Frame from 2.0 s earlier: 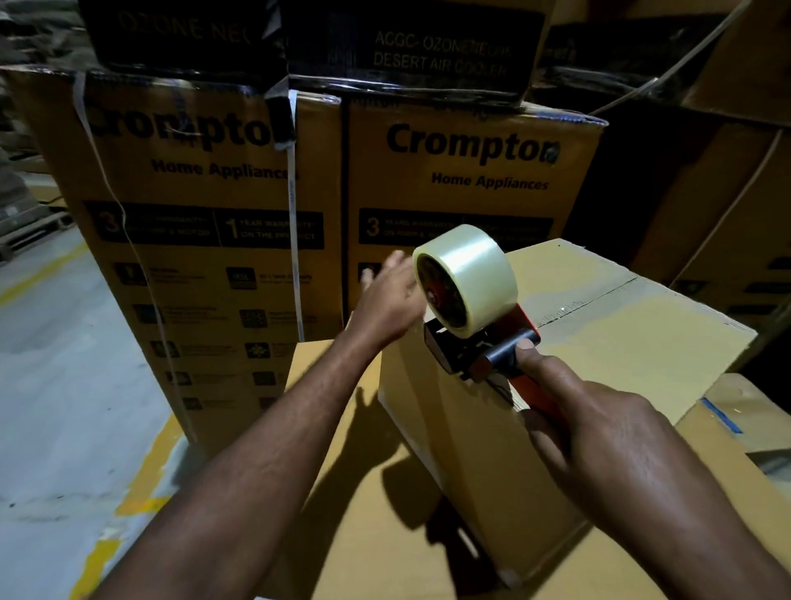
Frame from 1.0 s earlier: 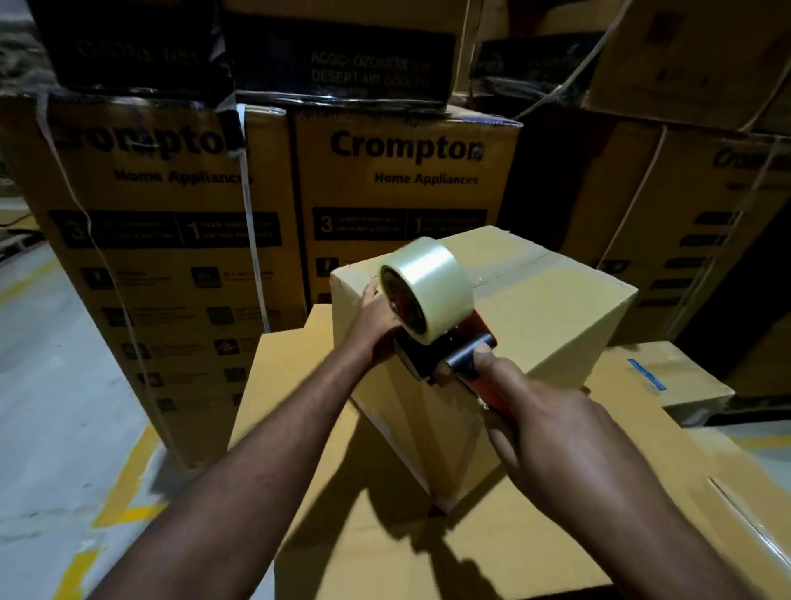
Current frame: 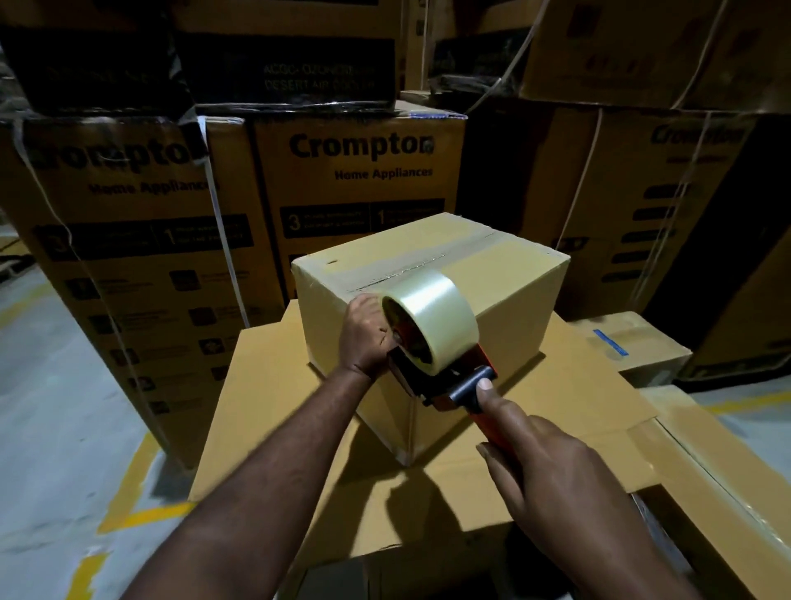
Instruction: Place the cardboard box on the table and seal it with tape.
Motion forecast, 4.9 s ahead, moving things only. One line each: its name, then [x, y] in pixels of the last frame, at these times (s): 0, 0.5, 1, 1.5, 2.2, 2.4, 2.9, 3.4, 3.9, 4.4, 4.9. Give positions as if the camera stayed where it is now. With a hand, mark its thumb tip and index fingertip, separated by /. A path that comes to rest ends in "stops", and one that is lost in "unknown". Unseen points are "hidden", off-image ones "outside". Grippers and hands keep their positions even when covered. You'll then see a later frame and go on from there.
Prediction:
red tape dispenser with clear tape roll: [442, 361] [462, 386] [442, 384] [451, 372] [517, 304] [536, 232] [417, 207] [408, 220] [385, 222] [377, 225] [409, 211]
plain taped cardboard box: [426, 309] [426, 309] [426, 309] [426, 309] [426, 309] [426, 309] [426, 309] [426, 309] [426, 309] [443, 306] [442, 339]
left hand: [408, 316]/[400, 307] [418, 347]/[436, 332] [429, 366]/[428, 329] [414, 362]/[423, 324] [426, 330]/[438, 332] [434, 329]/[432, 323] [412, 313]/[418, 322] [386, 271]/[343, 258] [347, 248]/[304, 266] [325, 258]/[292, 247] [310, 259]/[291, 240]
right hand: [473, 449]/[497, 368] [488, 467]/[514, 398] [467, 488]/[471, 391] [462, 442]/[467, 381] [559, 358]/[549, 316] [552, 271]/[555, 252] [431, 235]/[434, 228] [416, 243]/[413, 234] [397, 253]/[399, 232] [391, 253]/[392, 233] [419, 244]/[425, 223]

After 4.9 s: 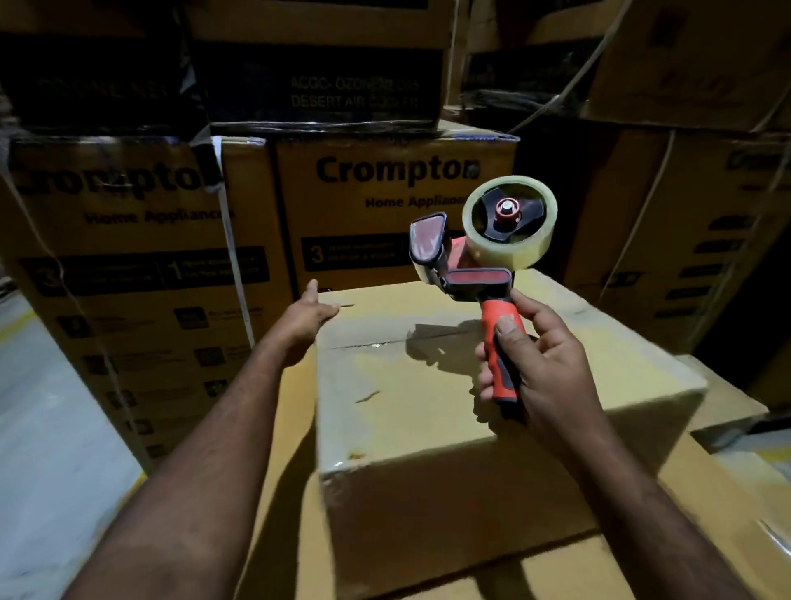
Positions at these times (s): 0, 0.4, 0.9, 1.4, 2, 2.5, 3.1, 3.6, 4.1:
red tape dispenser with clear tape roll: [484, 275] [521, 287] [743, 276] outside [695, 275] [649, 280] [646, 286] [641, 284] [647, 293]
plain taped cardboard box: [494, 408] [474, 426] [450, 399] stops
left hand: [339, 311]/[315, 284] [371, 278]/[363, 283] [632, 221]/[622, 285] [660, 266]/[667, 279] [590, 273]/[595, 281] [572, 278]/[569, 279] [559, 291]/[539, 279] [572, 294]/[571, 307] [576, 291]/[567, 311]
right hand: [502, 324]/[503, 289] [530, 353]/[543, 307] [747, 369]/[789, 314] outside [693, 328]/[713, 294] [654, 317]/[677, 289] [650, 322]/[673, 294] [645, 324]/[662, 296] [662, 333]/[672, 298]

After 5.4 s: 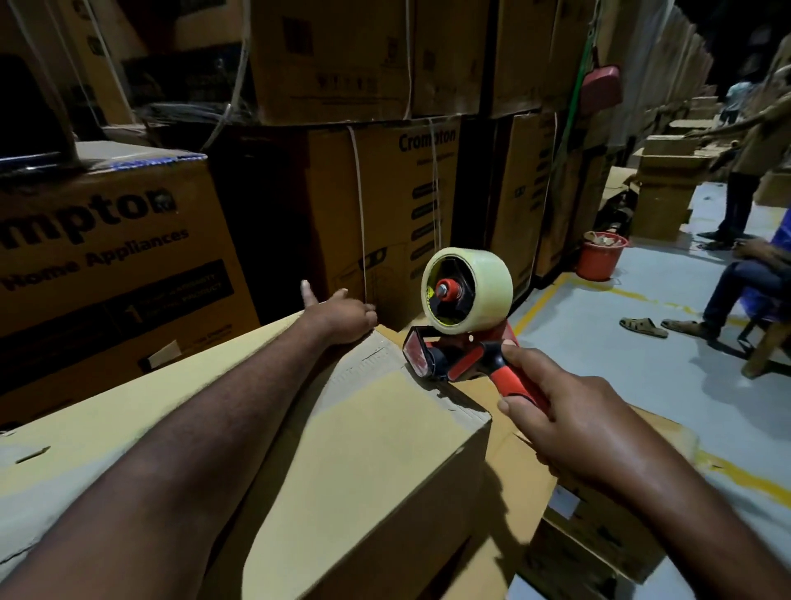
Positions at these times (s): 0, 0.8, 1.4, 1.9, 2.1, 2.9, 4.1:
red tape dispenser with clear tape roll: [463, 336] [546, 378] [609, 420] [637, 468] [670, 519] [609, 501] [590, 575]
left hand: [373, 311]/[372, 315] [429, 341]/[415, 363] [474, 364]/[440, 400] [512, 391]/[441, 409] [486, 420]/[443, 410] [485, 413]/[465, 414] [471, 439]/[474, 422]
right hand: [497, 394]/[498, 333] [574, 437]/[564, 369] [600, 472]/[591, 394] [630, 546]/[624, 456] [637, 597]/[662, 504] [575, 584]/[628, 506] outside/[567, 567]

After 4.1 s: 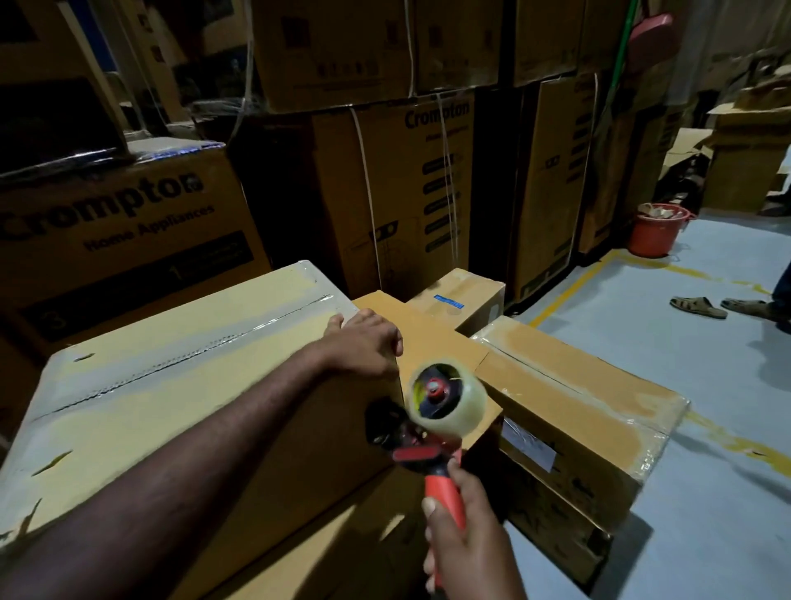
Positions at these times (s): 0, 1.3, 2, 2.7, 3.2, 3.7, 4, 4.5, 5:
red tape dispenser with clear tape roll: [429, 439] [347, 345] [317, 328] stops
left hand: [395, 363]/[400, 350] [333, 338]/[339, 332] [272, 292]/[273, 286] [245, 277]/[243, 282] [243, 276]/[246, 286] [245, 273]/[244, 283] [241, 274]/[240, 283] [249, 298]/[235, 289] outside
right hand: [424, 493]/[443, 451] [349, 372]/[352, 361] [288, 311]/[293, 331] [288, 305]/[294, 320] [244, 282]/[244, 291] [289, 305]/[299, 327] [285, 321]/[281, 330] [283, 317]/[285, 300] [167, 403]/[185, 395]

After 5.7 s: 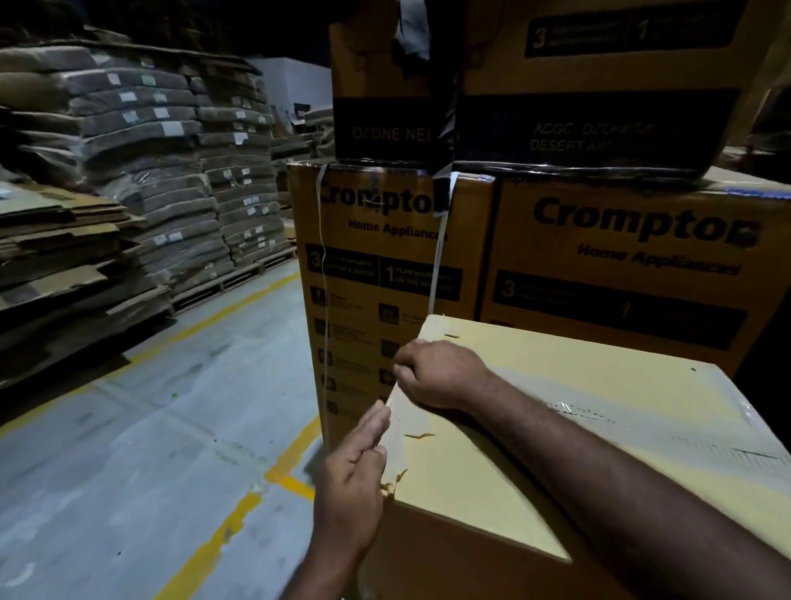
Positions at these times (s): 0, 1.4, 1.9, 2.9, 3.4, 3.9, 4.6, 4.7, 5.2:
plain taped cardboard box: [581, 470] [581, 470] [532, 493] [531, 591] outside hidden hidden hidden hidden
left hand: [374, 448]/[388, 404] [452, 315]/[451, 309] [386, 335]/[394, 330] [341, 393]/[347, 380] [765, 513]/[740, 472] unknown
right hand: [396, 363]/[398, 366] [457, 568]/[463, 494] outside/[602, 553] outside unknown

